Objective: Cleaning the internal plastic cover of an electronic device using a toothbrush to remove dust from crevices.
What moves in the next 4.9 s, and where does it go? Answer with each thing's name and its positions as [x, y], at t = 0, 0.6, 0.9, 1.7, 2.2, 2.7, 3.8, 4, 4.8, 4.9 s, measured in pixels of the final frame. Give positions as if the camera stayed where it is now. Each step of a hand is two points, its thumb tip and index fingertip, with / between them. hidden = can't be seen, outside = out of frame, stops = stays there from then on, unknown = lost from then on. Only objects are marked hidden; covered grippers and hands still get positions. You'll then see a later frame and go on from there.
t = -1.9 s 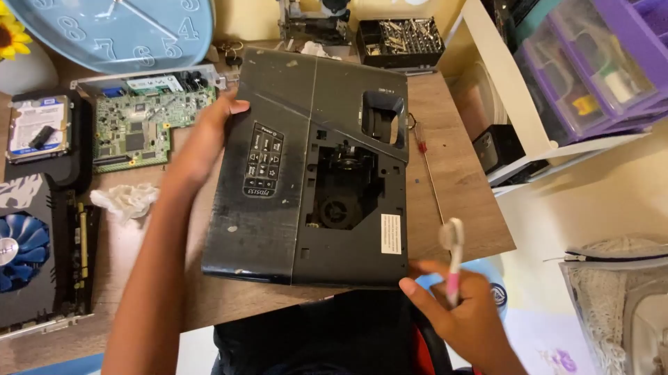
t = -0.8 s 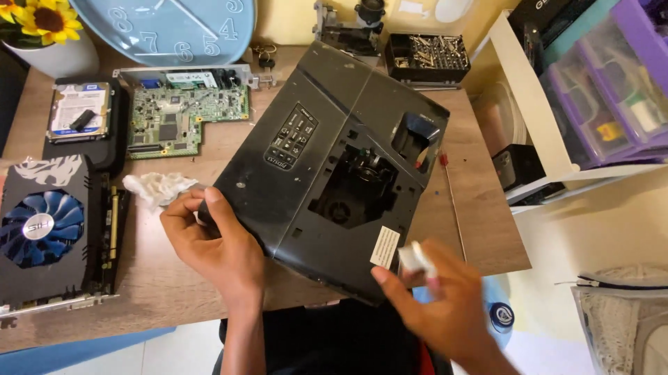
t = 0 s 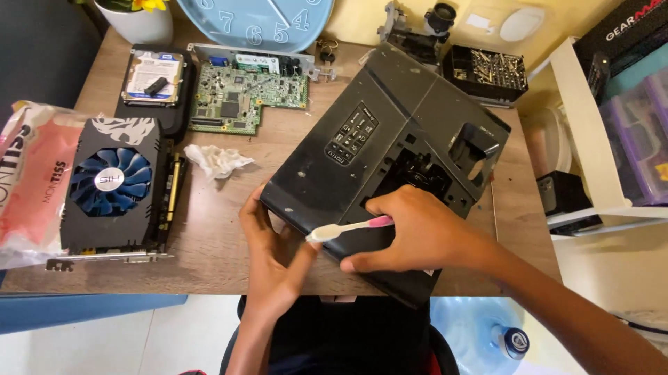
pink and white toothbrush: [363, 224] [362, 230] [359, 230] [371, 239] [375, 242] [375, 238] [382, 201] [359, 201] [348, 224] [348, 226]
black plastic projector top cover: [388, 167] [385, 165] [384, 166] [389, 166] [393, 168] [400, 169] [410, 163] [399, 162] [394, 164] [393, 163]
black projector body: [399, 177] [398, 177] [396, 177] [398, 181] [399, 182] [404, 182] [417, 165] [405, 166] [399, 171] [399, 171]
left hand: [316, 239]/[269, 187] [319, 249]/[263, 185] [319, 248]/[262, 184] [365, 278]/[264, 218] [420, 296]/[291, 236] [420, 294]/[324, 251] [398, 302]/[375, 290] [403, 298]/[378, 292] [398, 298]/[384, 298] [395, 296]/[384, 299]
right hand: [342, 267]/[402, 230] [345, 265]/[402, 232] [343, 262]/[400, 233] [361, 276]/[423, 241] [362, 280]/[428, 242] [363, 280]/[422, 239] [372, 262]/[445, 218] [357, 264]/[400, 225] [331, 254]/[408, 234] [331, 254]/[408, 234]

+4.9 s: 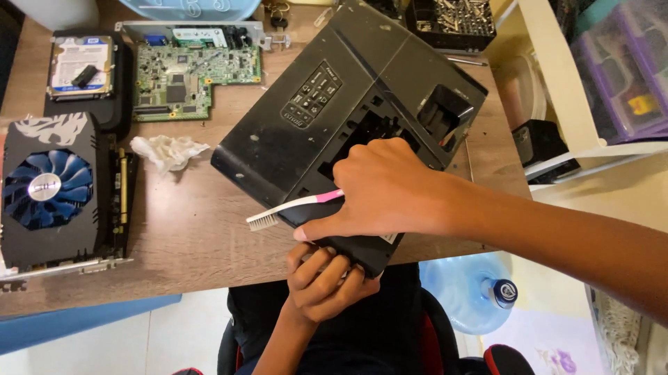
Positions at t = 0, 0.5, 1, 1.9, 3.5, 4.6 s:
pink and white toothbrush: [309, 200] [312, 194] [365, 199] [399, 166] outside [511, 92]
black plastic projector top cover: [351, 127] [353, 128] [351, 132] [376, 135] [270, 17] [256, 70]
black projector body: [360, 135] [361, 136] [362, 152] [367, 153] [361, 177] [383, 174]
left hand: [371, 266]/[359, 271] [379, 260]/[358, 268] [386, 264]/[358, 269] [392, 270]/[366, 263] [182, 99]/[178, 78] [180, 180]/[183, 156]
right hand: [296, 233]/[372, 201] [297, 233]/[376, 210] [366, 260]/[420, 200] [378, 218]/[483, 166] outside [475, 109]/[473, 127]

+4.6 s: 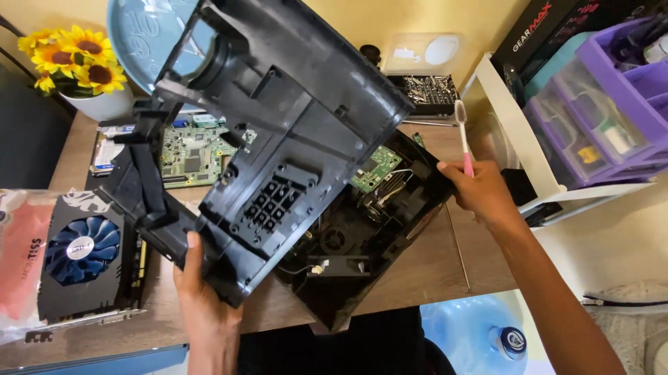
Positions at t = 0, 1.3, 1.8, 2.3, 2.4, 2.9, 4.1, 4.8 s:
pink and white toothbrush: [466, 151] [467, 213] [394, 180] [446, 187] [459, 198] [426, 213] [350, 246] [346, 251]
black plastic projector top cover: [256, 146] [266, 106] [199, 118] [192, 146] [188, 151] [300, 160] [286, 159] [285, 159]
black projector body: [360, 224] [343, 208] [354, 233] stops
left hand: [192, 235]/[195, 216] [203, 148]/[205, 151] [116, 192]/[123, 171] [120, 231]/[117, 208] [126, 232]/[122, 214] [212, 225]/[218, 212] [209, 226]/[218, 204] [210, 226]/[217, 202]
right hand: [439, 165]/[440, 180] [453, 222]/[452, 221] [392, 185]/[389, 182] [441, 210]/[435, 199] [459, 227]/[446, 214] [436, 246]/[438, 211] [367, 270]/[358, 248] [354, 277]/[342, 257]

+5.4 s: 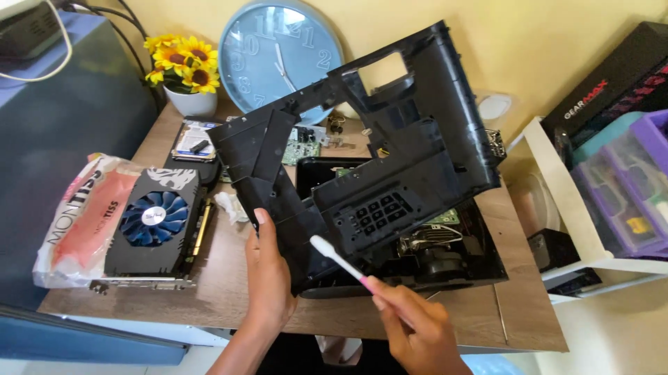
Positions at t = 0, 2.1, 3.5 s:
pink and white toothbrush: [361, 278] [440, 364] [545, 229]
black plastic projector top cover: [355, 167] [366, 176] [363, 176]
left hand: [258, 211]/[282, 190] [265, 207]/[290, 195] [283, 224]/[277, 207]
right hand: [377, 303]/[367, 277] [403, 331]/[381, 333] [537, 236]/[554, 233]

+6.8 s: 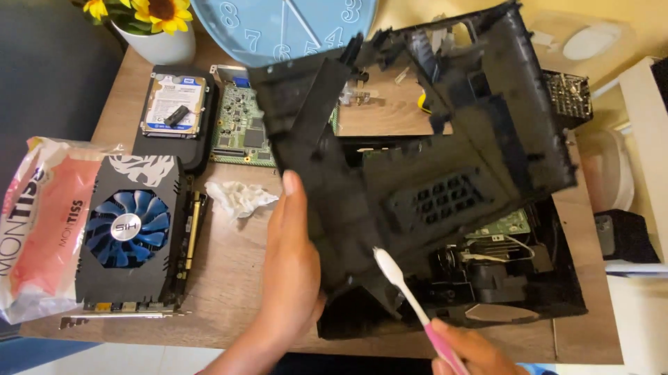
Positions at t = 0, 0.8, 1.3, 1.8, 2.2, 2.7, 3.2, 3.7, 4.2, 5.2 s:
pink and white toothbrush: [424, 319] [448, 203] [440, 212] [470, 217] [513, 186] [510, 202] [515, 190] [519, 190] [520, 191] [501, 198]
black plastic projector top cover: [417, 156] [416, 88] [431, 100] [446, 106] [440, 114] [434, 108] [433, 101] stops
left hand: [285, 176]/[311, 165] [293, 101]/[330, 88] [305, 102]/[330, 109] [335, 111]/[344, 134] [337, 111]/[315, 127] [332, 103]/[291, 131] [324, 101]/[349, 101] [325, 101]/[354, 105] [327, 104]/[351, 105] [328, 102]/[333, 108]
right hand: outside/[435, 316] [470, 227]/[453, 204] [454, 248]/[438, 224] [489, 241]/[481, 216] [529, 219]/[529, 205] [531, 225]/[532, 213] [534, 210]/[537, 199] [538, 212]/[540, 197] [539, 214]/[539, 201] [529, 218]/[527, 206]

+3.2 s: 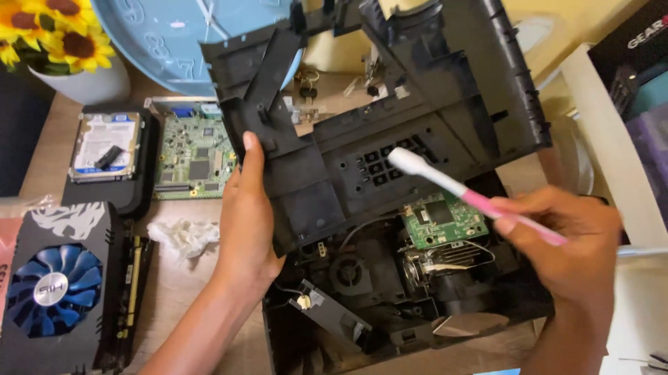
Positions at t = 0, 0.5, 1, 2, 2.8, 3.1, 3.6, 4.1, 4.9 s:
pink and white toothbrush: [473, 198] [477, 198] [476, 200] [460, 209] [496, 185] [547, 165] [643, 137] [627, 149] [551, 173]
black plastic projector top cover: [371, 120] [372, 118] [374, 119] [371, 120] [361, 112] [365, 113] [357, 116] [351, 112] [372, 122]
left hand: [249, 134]/[288, 128] [250, 134]/[291, 131] [255, 137]/[289, 132] [251, 135]/[272, 136] [241, 137]/[277, 124] [242, 137]/[264, 138] [248, 136]/[280, 129] [243, 138]/[267, 132] [257, 135]/[288, 133]
right hand: [494, 218]/[495, 206] [498, 219]/[498, 203] [497, 222]/[496, 209] [489, 227]/[486, 214] [515, 212]/[519, 201] [562, 192]/[565, 176] outside outside/[646, 148] [587, 178]/[558, 173]

